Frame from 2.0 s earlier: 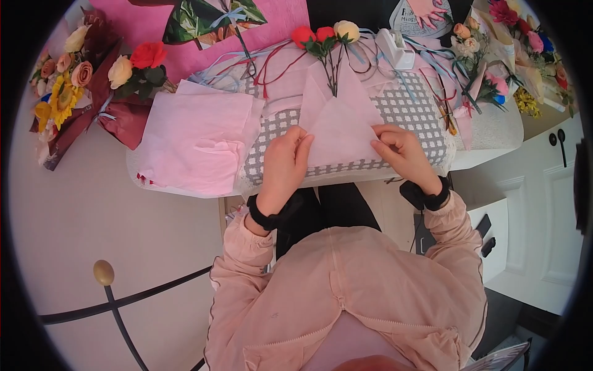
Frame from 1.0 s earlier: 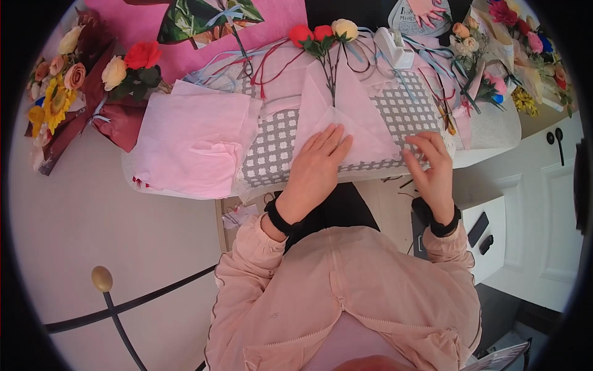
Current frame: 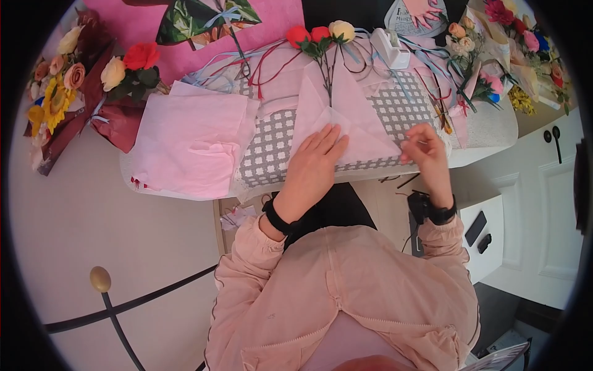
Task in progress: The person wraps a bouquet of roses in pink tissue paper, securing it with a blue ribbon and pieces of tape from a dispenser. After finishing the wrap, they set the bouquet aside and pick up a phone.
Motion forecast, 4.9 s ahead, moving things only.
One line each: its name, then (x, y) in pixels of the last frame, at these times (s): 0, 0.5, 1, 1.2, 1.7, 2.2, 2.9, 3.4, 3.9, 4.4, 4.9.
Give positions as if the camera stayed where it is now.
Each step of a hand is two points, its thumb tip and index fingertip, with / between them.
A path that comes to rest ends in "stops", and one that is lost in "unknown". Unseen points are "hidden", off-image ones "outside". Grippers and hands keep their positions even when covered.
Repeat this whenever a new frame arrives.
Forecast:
left hand: (325, 159)/(345, 137) (325, 157)/(332, 131) (289, 179)/(295, 165) (292, 169)/(301, 157) (302, 164)/(312, 154) (331, 145)/(339, 135) (334, 147)/(337, 139) (334, 152)/(334, 148) (330, 157)/(342, 144) (331, 159)/(341, 148) (329, 159)/(333, 154)
right hand: (403, 145)/(407, 134) (342, 158)/(335, 146) (344, 160)/(335, 146) (345, 161)/(335, 147) (345, 161)/(337, 146) (345, 162)/(343, 153) (348, 161)/(350, 142) (358, 166)/(358, 145) (385, 160)/(377, 149) (376, 157)/(368, 145) (347, 142)/(338, 117)

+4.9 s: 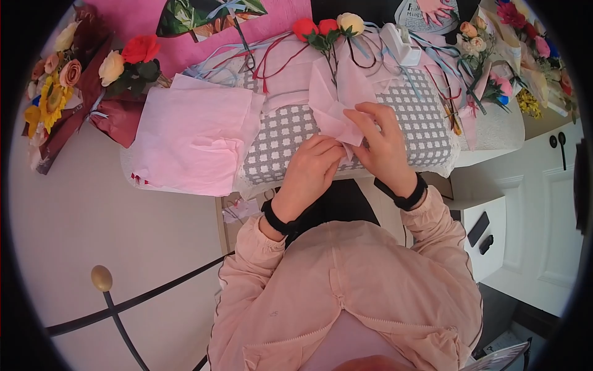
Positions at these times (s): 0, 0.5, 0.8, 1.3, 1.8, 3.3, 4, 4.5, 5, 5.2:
bunch of red and cream roses: (328, 40) (328, 40) (328, 40) (328, 40) (328, 40) (329, 39) (325, 38) (329, 9) (377, 13) (376, 13)
pink tissue paper sheet: (339, 113) (338, 113) (338, 113) (339, 113) (341, 111) (344, 109) (344, 101) (357, 113) (376, 136) (373, 135)
left hand: (337, 158)/(341, 153) (337, 159)/(344, 145) (333, 159)/(340, 139) (332, 152)/(333, 138) (327, 118)/(307, 97) (331, 123)/(318, 99) (338, 112)/(321, 95) (350, 136)/(354, 126) (354, 165)/(363, 152) (356, 173)/(362, 151)
right hand: (356, 141)/(348, 115) (349, 136)/(358, 93) (352, 142)/(360, 108) (352, 149)/(346, 135) (349, 144)/(347, 134) (360, 125)/(372, 123) (350, 117)/(355, 120) (361, 144)/(364, 142) (338, 196)/(322, 134) (339, 191)/(320, 143)

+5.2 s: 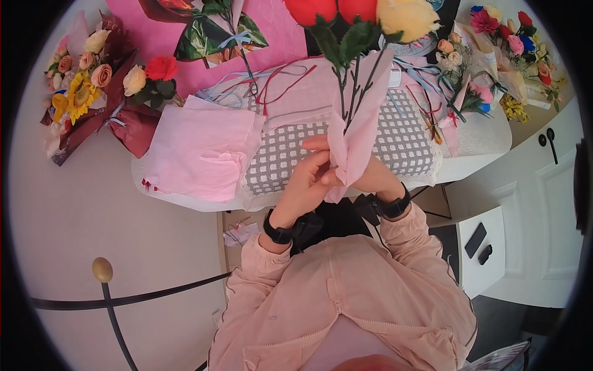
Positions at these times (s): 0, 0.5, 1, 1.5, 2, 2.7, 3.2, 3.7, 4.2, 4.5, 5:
bunch of red and cream roses: (354, 42) (385, 49) (399, 69) (378, 72) (332, 75) (322, 67) (314, 65) (323, 67) (311, 56) (319, 50) (290, 43)
pink tissue paper sheet: (352, 141) (360, 154) (350, 152) (349, 148) (332, 145) (332, 144) (324, 144) (333, 143) (328, 143) (330, 142) (315, 130)
left hand: (340, 175)/(345, 156) (333, 181)/(347, 174) (347, 185)/(351, 181) (349, 184)/(355, 189) (344, 171)/(348, 170) (348, 168)/(348, 174) (343, 171)/(348, 162) (351, 175)/(350, 169) (353, 179)/(355, 171) (352, 181)/(354, 172) (335, 147)/(338, 167)
right hand: (324, 185)/(309, 150) (327, 207)/(302, 169) (340, 178)/(331, 165) (337, 170)/(338, 173) (357, 128)/(357, 109) (375, 92)/(366, 87) (352, 154)/(344, 142) (354, 172)/(352, 158) (346, 177)/(338, 166) (347, 171)/(345, 164) (370, 143)/(368, 140)

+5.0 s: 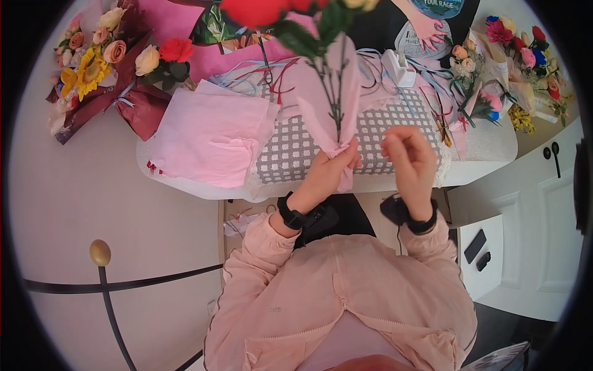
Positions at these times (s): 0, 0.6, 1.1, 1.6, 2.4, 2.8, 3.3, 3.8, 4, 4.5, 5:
bunch of red and cream roses: (315, 32) (303, 36) (309, 35) (308, 31) (350, 36) (312, 30) (339, 37) (330, 46) (331, 48) (322, 29) (318, 16)
pink tissue paper sheet: (334, 121) (333, 122) (340, 129) (339, 125) (356, 130) (337, 113) (350, 123) (343, 127) (343, 127) (333, 116) (332, 107)
left hand: (352, 139)/(353, 159) (354, 149)/(359, 129) (341, 162)/(354, 147) (341, 160)/(352, 151) (344, 158)/(353, 157) (331, 143)/(338, 136) (342, 153)/(345, 144) (338, 156)/(341, 149) (338, 156)/(342, 150) (331, 149)/(340, 147) (331, 138)/(335, 140)
right hand: (388, 137)/(386, 135) (341, 167)/(334, 153) (342, 168)/(331, 163) (349, 160)/(331, 173) (346, 160)/(329, 164) (362, 137)/(356, 125) (377, 69)/(366, 74) (365, 59)/(350, 47) (352, 52)/(335, 46) (358, 25)/(338, 20) (333, 135)/(327, 117)

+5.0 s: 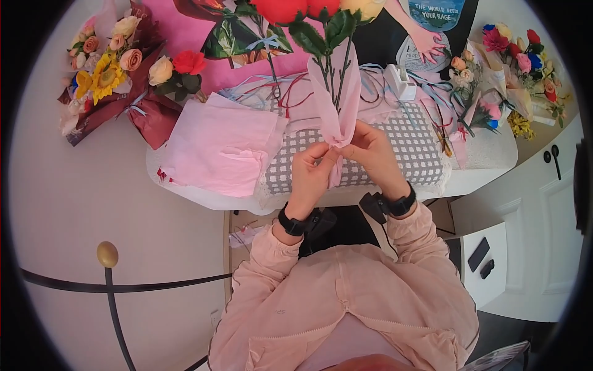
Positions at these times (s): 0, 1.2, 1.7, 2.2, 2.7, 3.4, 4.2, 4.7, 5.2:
bunch of red and cream roses: (324, 35) (333, 38) (333, 36) (293, 28) (282, 31) (287, 30) (300, 32) (290, 37) (286, 43)
pink tissue paper sheet: (337, 121) (342, 121) (341, 121) (320, 103) (315, 100) (318, 102) (338, 113) (330, 114) (323, 119)
red ribbon: hidden hidden hidden hidden hidden (441, 119) (419, 152) (410, 155) (465, 107)
left hand: (337, 150)/(341, 152) (339, 152)/(346, 153) (340, 154)/(345, 157) (323, 129)/(332, 133) (322, 125)/(332, 127) (324, 130)/(332, 133) (340, 144)/(348, 142) (335, 143)/(342, 139) (326, 147)/(333, 147)
right hand: (339, 147)/(333, 130) (357, 145)/(354, 137) (345, 140)/(353, 139) (390, 111)/(389, 108) (433, 121)/(437, 114) (442, 122)/(445, 123) (367, 125)/(366, 127) (358, 156)/(354, 156) (462, 81)/(468, 80)

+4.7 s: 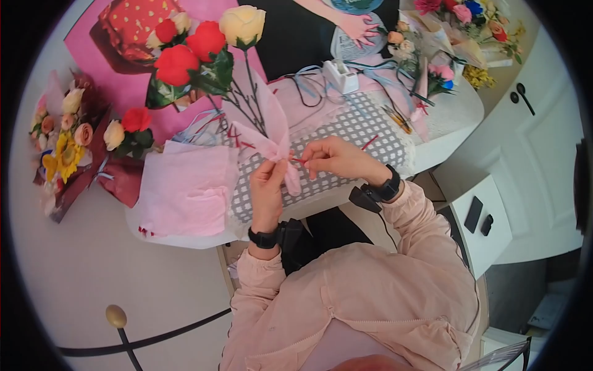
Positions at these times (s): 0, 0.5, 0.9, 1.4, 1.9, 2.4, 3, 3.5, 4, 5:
bunch of red and cream roses: (211, 72) (210, 80) (215, 80) (213, 81) (215, 55) (232, 51) (241, 60) (235, 71) (222, 68) (232, 66)
pink tissue paper sheet: (270, 134) (265, 141) (265, 141) (263, 141) (281, 133) (281, 131) (285, 138) (281, 132) (278, 131) (292, 125)
red ribbon: (365, 147) (411, 79) (409, 86) (402, 104) stops
light blue ribbon: (371, 66) (371, 66) (381, 63) (378, 32) (293, 69) (356, 105) (320, 146) (305, 159) (307, 158) (304, 195)
left hand: (282, 160)/(289, 154) (276, 167)/(283, 164) (275, 168)/(282, 167) (275, 168)/(282, 168) (296, 170)/(299, 157) (289, 163)/(295, 157) (292, 168)/(301, 165) (290, 161)/(297, 158) (288, 157)/(298, 157) (302, 157)/(306, 155)
right hand: (308, 166)/(305, 167) (401, 54)/(408, 51) (386, 56)/(390, 58) outside (298, 60)/(294, 83) (371, 107)/(368, 90) (315, 153)/(307, 141) (303, 167)/(300, 166) (306, 165)/(303, 176) (302, 172)/(300, 171)

